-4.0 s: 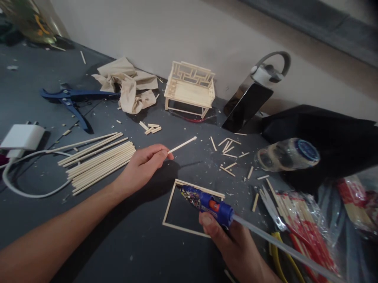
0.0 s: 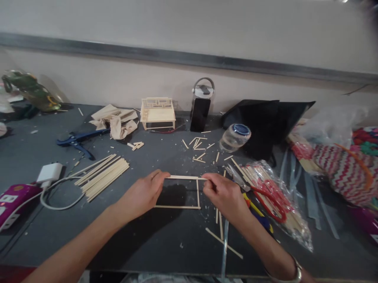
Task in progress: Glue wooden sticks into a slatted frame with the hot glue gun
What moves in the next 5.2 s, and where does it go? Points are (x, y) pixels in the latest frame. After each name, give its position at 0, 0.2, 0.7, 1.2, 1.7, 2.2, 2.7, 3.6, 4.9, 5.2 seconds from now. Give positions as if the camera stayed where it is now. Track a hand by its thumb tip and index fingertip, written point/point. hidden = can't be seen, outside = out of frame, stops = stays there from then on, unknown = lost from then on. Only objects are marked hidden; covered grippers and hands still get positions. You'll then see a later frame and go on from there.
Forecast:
wooden stick: (185, 178) (186, 170) (175, 167) (177, 168) (179, 171) (176, 172) (176, 171) (178, 170) (180, 201) (183, 205)
left hand: (161, 183)/(170, 177) (163, 175)/(171, 170) (152, 164)/(160, 165) (159, 165)/(163, 167) (159, 170)/(163, 170) (158, 170)/(160, 172) (158, 167)/(158, 169) (159, 165)/(158, 169) (154, 201)/(156, 207) (156, 205)/(157, 216)
right hand: (211, 181)/(201, 179) (207, 173)/(200, 171) (200, 174)/(193, 168) (202, 174)/(193, 169) (202, 176)/(197, 173) (202, 174)/(194, 172) (201, 173)/(193, 171) (199, 174)/(194, 170) (208, 200)/(204, 204) (209, 202)/(204, 206)

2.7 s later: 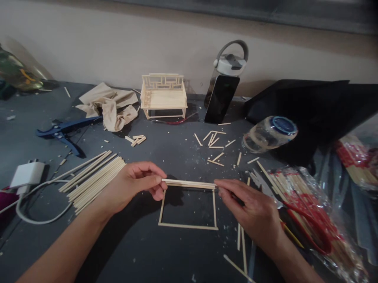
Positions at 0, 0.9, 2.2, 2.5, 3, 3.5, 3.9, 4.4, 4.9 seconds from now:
wooden stick: (188, 183) (192, 182) (195, 229) (199, 234) (197, 235) (196, 238) (196, 236) (192, 217) (186, 191)
left hand: (163, 178)/(164, 179) (165, 174)/(163, 177) (158, 230)/(161, 236) (161, 236)/(163, 248) (159, 239)/(160, 252) (158, 249)/(165, 244) (150, 246)/(159, 241) (149, 221)/(166, 219) (152, 180)/(156, 182)
right hand: (224, 189)/(212, 184) (222, 191)/(214, 183) (234, 231)/(226, 232) (236, 233)/(227, 235) (239, 238)/(226, 233) (230, 240)/(224, 239) (251, 217)/(243, 212) (224, 219)/(217, 220) (214, 195)/(208, 195)

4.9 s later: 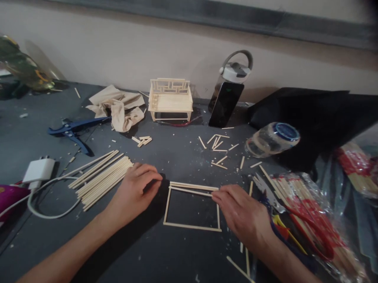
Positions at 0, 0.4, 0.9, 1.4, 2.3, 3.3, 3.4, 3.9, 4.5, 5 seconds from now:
left hand: (159, 180)/(162, 182) (167, 186)/(168, 188) (169, 185)/(170, 188) (175, 189)/(173, 184) (176, 186)/(173, 187) (173, 185)/(170, 185) (173, 185)/(172, 182) (173, 183)/(174, 184) (172, 188)/(172, 185) (171, 191)/(173, 185)
right hand: (219, 196)/(213, 197) (219, 195)/(212, 194) (218, 195)/(213, 192) (221, 197)/(220, 185) (220, 190)/(216, 185) (226, 191)/(226, 190) (225, 190)/(225, 188) (226, 189)/(221, 191) (229, 192)/(223, 193) (226, 194)/(220, 191)

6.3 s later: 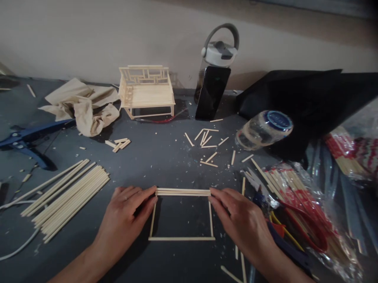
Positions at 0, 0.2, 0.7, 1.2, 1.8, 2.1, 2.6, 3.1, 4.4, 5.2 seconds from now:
wooden stick: (183, 194) (184, 194) (183, 194) (181, 190) (179, 185) (178, 185) (178, 184) (178, 184) (185, 193) (183, 193)
left hand: (155, 199)/(158, 190) (156, 196)/(159, 183) (157, 194)/(161, 190) (158, 193)/(159, 191) (151, 211)/(152, 195) (152, 212)/(155, 201) (151, 202)/(152, 197) (154, 193)/(151, 197) (156, 195)/(153, 195) (156, 195)/(162, 190)
right hand: (215, 196)/(208, 192) (212, 195)/(209, 186) (211, 195)/(202, 194) (209, 193)/(201, 195) (217, 197)/(209, 198) (215, 199)/(206, 197) (213, 198)/(207, 198) (215, 196)/(206, 197) (211, 199)/(210, 187) (207, 196)/(199, 192)

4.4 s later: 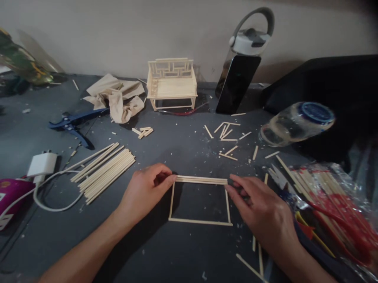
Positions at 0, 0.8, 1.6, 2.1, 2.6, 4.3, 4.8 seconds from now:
rectangular wooden stick frame: (201, 200) (201, 200) (197, 204) (199, 209) (197, 203) stops
small bunch of wooden sticks: hidden hidden hidden hidden hidden (113, 168) (119, 172)
left hand: (176, 177)/(172, 179) (175, 178)/(180, 175) (177, 184)/(175, 183) (175, 186)/(177, 177) (178, 187)/(178, 181) (101, 190)/(109, 189) (103, 188)/(105, 186)
right hand: (230, 187)/(229, 177) (225, 184)/(217, 181) (225, 188)/(219, 187) (237, 196)/(232, 183) (227, 188)/(222, 186) unknown

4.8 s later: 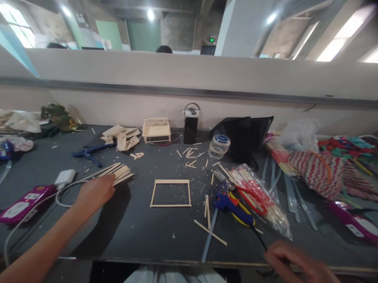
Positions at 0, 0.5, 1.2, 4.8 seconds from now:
blue hot glue gun: (232, 206) (229, 204) (231, 185) (221, 190)
small bunch of wooden sticks: (122, 178) (130, 172) (143, 163) (140, 160)

